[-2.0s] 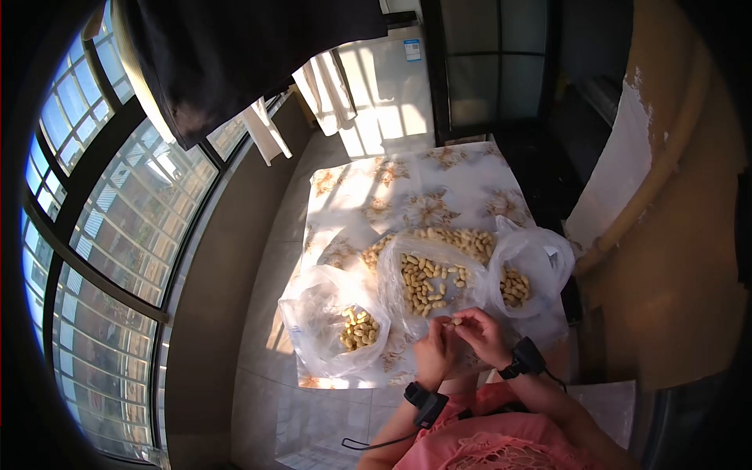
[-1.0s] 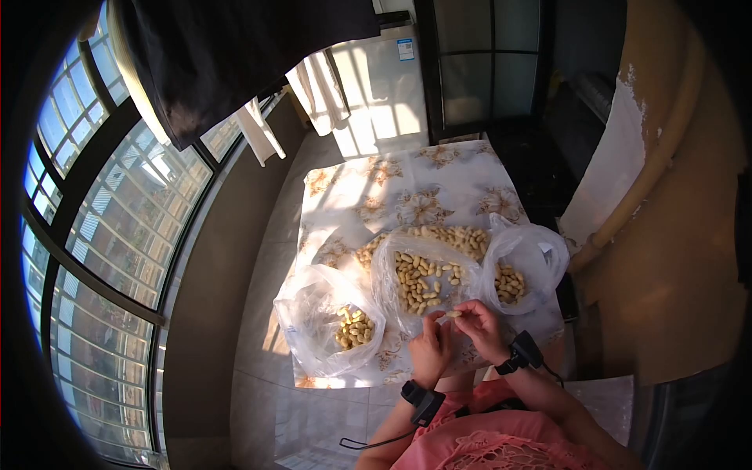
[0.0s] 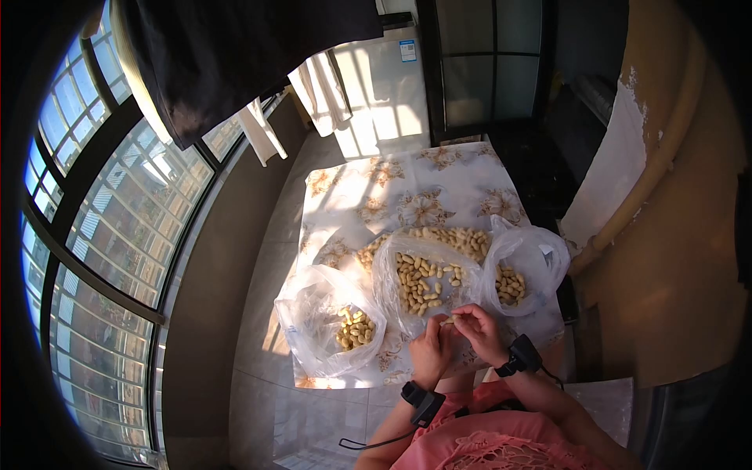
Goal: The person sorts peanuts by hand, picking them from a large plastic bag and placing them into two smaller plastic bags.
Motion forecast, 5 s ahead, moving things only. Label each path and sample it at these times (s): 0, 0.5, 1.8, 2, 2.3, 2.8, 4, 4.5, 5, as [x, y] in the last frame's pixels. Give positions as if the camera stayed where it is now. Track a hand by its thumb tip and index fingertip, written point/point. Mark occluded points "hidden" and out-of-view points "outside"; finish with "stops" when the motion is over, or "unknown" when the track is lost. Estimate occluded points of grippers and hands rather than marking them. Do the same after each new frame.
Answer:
peanut in shell: [451, 320] [450, 320] [452, 320] [452, 320] [452, 320] [452, 320] [523, 286] stops

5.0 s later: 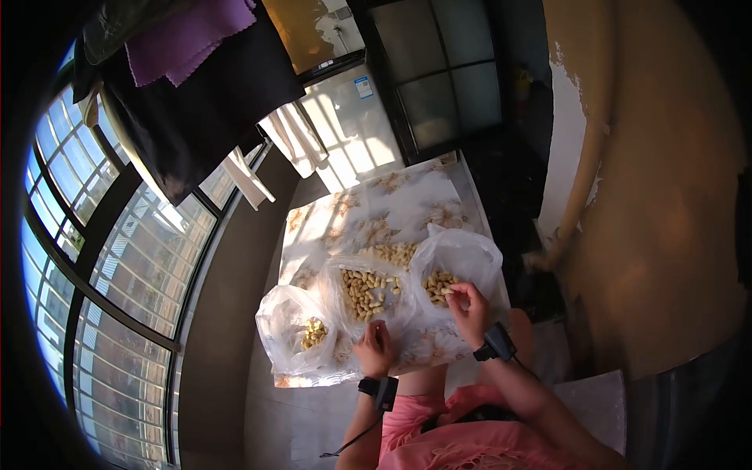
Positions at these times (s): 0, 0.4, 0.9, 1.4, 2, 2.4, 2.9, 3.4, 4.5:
left hand: [382, 326]/[382, 325] [380, 326]/[379, 325] [380, 325]/[378, 325] [380, 329]/[379, 327] [368, 329]/[365, 322] [379, 328]/[373, 320] [374, 325]/[376, 321] stops
right hand: [449, 296]/[454, 288] [447, 298]/[451, 290] [450, 296]/[451, 292] [405, 310]/[402, 307] [372, 347]/[366, 333] [375, 344]/[370, 334] [384, 328]/[383, 321] [387, 323]/[382, 313] [382, 329]/[376, 317]

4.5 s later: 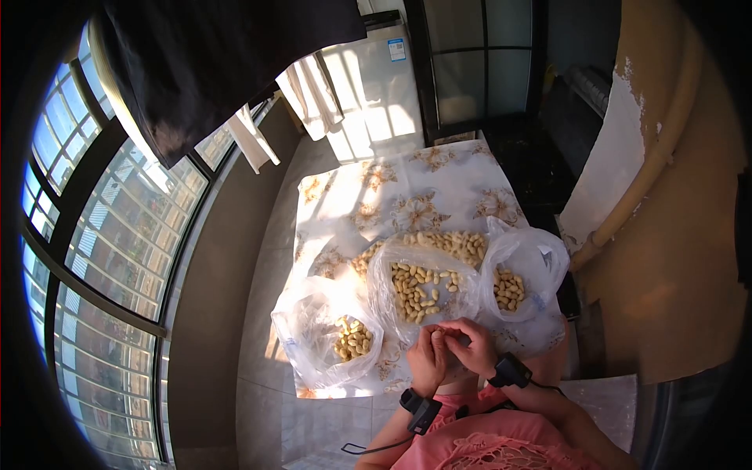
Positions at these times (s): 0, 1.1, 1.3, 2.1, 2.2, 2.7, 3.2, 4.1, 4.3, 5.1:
peanut in shell: [442, 330] [442, 331] [443, 332] [445, 330] [445, 330] [499, 302] hidden hidden hidden hidden
peanut in shell: hidden hidden hidden hidden hidden hidden [433, 338] [453, 326] stops
left hand: [438, 331]/[439, 330] [443, 332]/[436, 333] [443, 332]/[437, 333] [441, 334]/[437, 328] [439, 340]/[437, 328] [432, 341]/[435, 326] [440, 336]/[431, 332] [437, 344]/[431, 327] [429, 344]/[430, 326] [440, 333]/[437, 326]
right hand: [447, 337]/[442, 324] [451, 334]/[443, 325] [452, 332]/[443, 324] [448, 332]/[449, 327] [449, 332]/[450, 327] [500, 310]/[504, 303] [503, 306]/[509, 292] [449, 334]/[450, 325] stops

